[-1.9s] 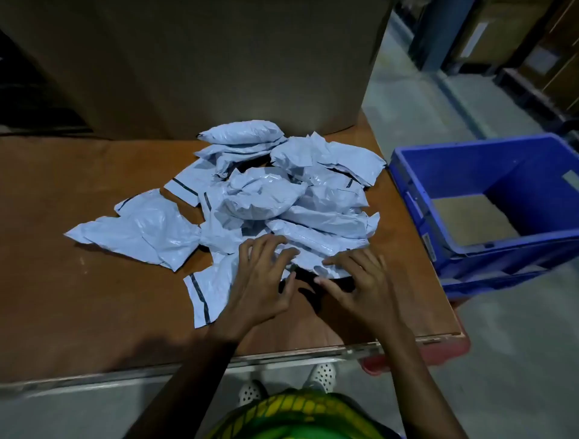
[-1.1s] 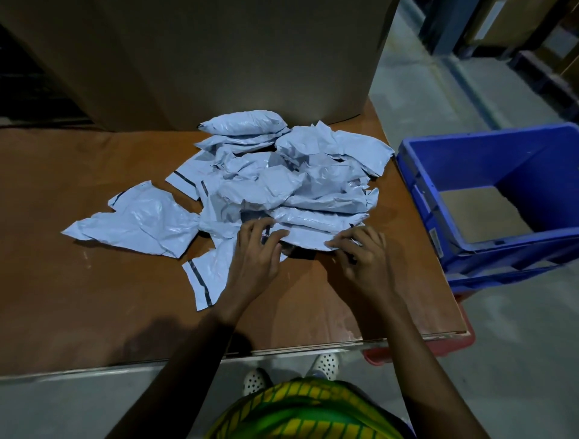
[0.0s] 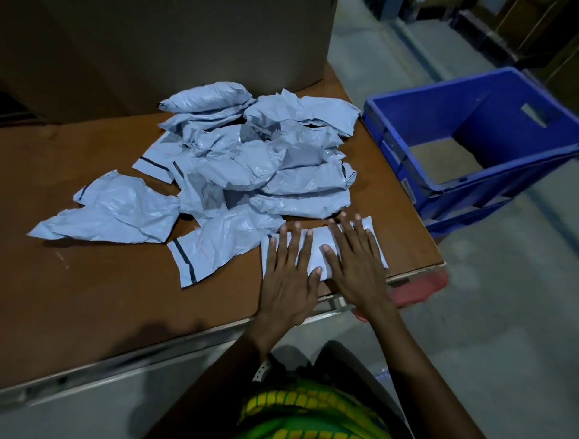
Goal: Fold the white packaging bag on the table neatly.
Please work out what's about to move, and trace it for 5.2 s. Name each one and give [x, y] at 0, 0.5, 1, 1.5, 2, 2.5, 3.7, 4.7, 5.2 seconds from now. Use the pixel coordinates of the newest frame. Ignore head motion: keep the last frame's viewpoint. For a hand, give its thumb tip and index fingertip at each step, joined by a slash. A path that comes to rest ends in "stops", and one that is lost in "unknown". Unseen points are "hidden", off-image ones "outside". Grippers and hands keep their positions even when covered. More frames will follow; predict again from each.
left hand: [316, 265]/[306, 231] [321, 270]/[306, 235] [324, 269]/[307, 233] [298, 272]/[299, 259] [299, 275]/[300, 262] [310, 256]/[298, 227] [306, 255]/[297, 226] [317, 263]/[308, 234] [320, 261]/[309, 235]
right hand: [328, 247]/[335, 221] [332, 250]/[348, 219] [331, 251]/[345, 218] [334, 260]/[335, 248] [331, 266]/[333, 252] [333, 246]/[335, 227] [345, 243]/[342, 224] [328, 256]/[327, 231] [327, 255]/[324, 229]

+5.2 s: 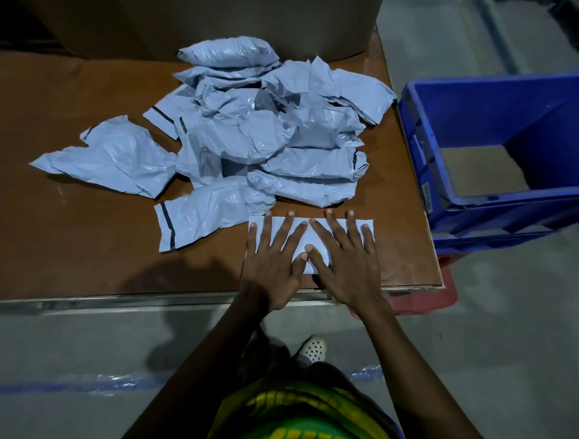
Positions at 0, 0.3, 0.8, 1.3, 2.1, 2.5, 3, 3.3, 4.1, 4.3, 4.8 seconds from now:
left hand: [305, 252]/[301, 223] [269, 245]/[274, 232] [267, 260]/[273, 241] [265, 273]/[271, 261] [306, 250]/[301, 217] [307, 253]/[300, 221] [306, 247]/[302, 219] [276, 246]/[274, 217] [253, 252]/[249, 224] [255, 249]/[250, 223] [289, 263]/[287, 232]
right hand: [313, 247]/[318, 220] [308, 244]/[312, 226] [295, 250]/[299, 238] [300, 271]/[302, 258] [328, 245]/[336, 224] [323, 249]/[334, 223] [322, 247]/[333, 221] [296, 241]/[300, 218] [275, 243]/[279, 219] [273, 242]/[277, 217] [308, 259]/[315, 232]

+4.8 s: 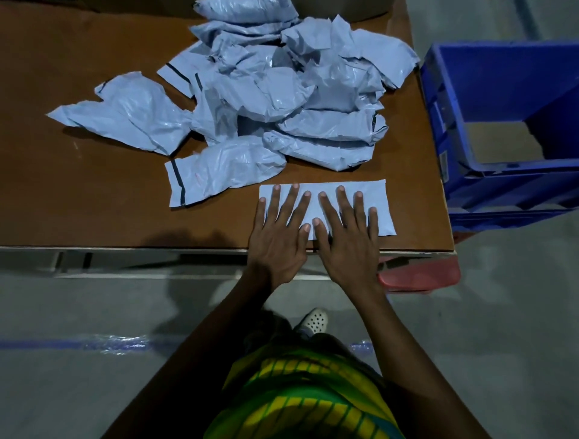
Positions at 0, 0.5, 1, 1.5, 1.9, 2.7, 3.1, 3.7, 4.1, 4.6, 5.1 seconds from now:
white packaging bag with black stripe: [322, 209] [323, 210] [325, 211] [329, 213] [339, 197] [328, 206] stops
left hand: [303, 224]/[302, 192] [312, 216]/[315, 183] [316, 213]/[318, 184] [306, 208]/[299, 179] [297, 210]/[305, 201] [316, 213]/[313, 182] [309, 210]/[306, 183] [274, 224]/[276, 214] [278, 215]/[281, 200] [316, 215]/[319, 184] [317, 213]/[319, 181]
right hand: [322, 220]/[330, 194] [337, 201]/[337, 181] [335, 207]/[337, 184] [353, 217]/[361, 189] [384, 216]/[375, 204] [330, 210]/[342, 183] [329, 212]/[340, 184] [305, 213]/[307, 208] [310, 207]/[307, 192] [339, 214]/[354, 187] [347, 224]/[358, 195]

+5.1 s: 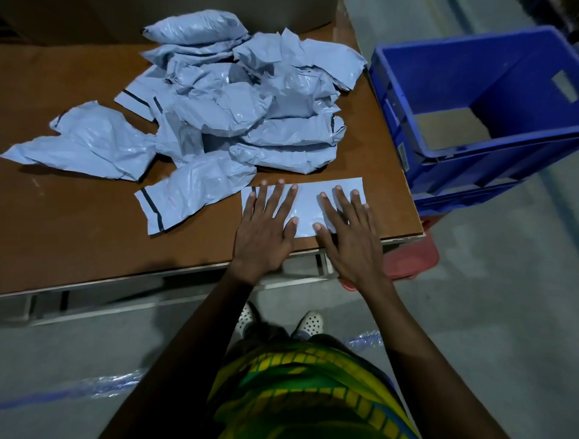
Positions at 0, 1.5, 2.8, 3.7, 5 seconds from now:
white packaging bag with black stripe: [305, 208] [300, 210] [299, 209] [303, 224] [306, 225]
left hand: [292, 217]/[290, 186] [276, 225]/[275, 198] [272, 230]/[270, 216] [272, 203]/[267, 194] [294, 259]/[284, 224]
right hand: [322, 223]/[328, 194] [313, 222]/[318, 193] [318, 233]/[321, 217] [329, 189]/[329, 187] [327, 258]/[334, 218]

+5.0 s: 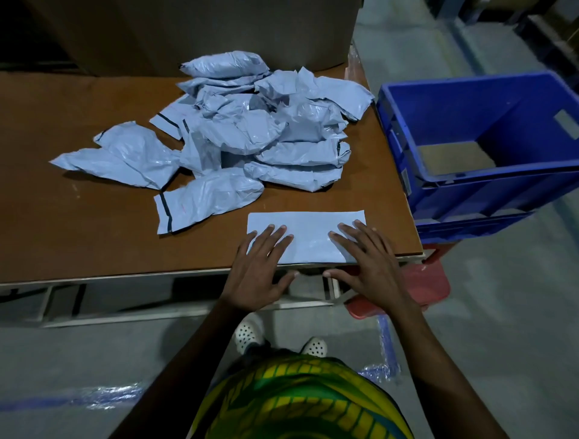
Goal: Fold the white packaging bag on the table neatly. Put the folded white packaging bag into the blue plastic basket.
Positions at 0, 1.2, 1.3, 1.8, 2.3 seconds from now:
white packaging bag with black stripe: [308, 237] [412, 114] [430, 107] [433, 136] [399, 160]
left hand: [296, 269]/[288, 235] [367, 86]/[377, 82] [388, 73]/[400, 69] [408, 109]/[419, 114] [386, 131]/[388, 137]
right hand: [327, 269]/[335, 232] [460, 135]/[464, 127] [476, 126]/[479, 120] [456, 152]/[463, 155] [410, 173]/[415, 173]

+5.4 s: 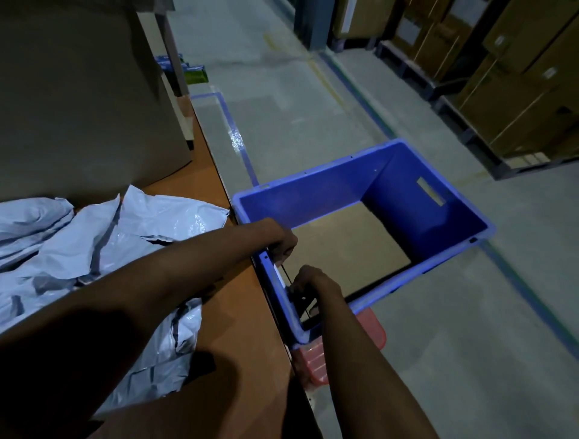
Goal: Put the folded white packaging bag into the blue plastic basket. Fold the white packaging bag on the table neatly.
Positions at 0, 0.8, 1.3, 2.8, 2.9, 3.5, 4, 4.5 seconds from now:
crumpled white packaging bag with black stripe: [172, 337] [172, 337] [172, 337] outside outside outside outside outside
left hand: [269, 258]/[273, 257] [275, 255]/[278, 253] [236, 221]/[244, 208] outside outside outside outside outside
right hand: [288, 297]/[299, 296] [299, 290]/[302, 287] [288, 242]/[290, 235] outside outside outside/[195, 412] outside/[196, 408] outside/[180, 419]

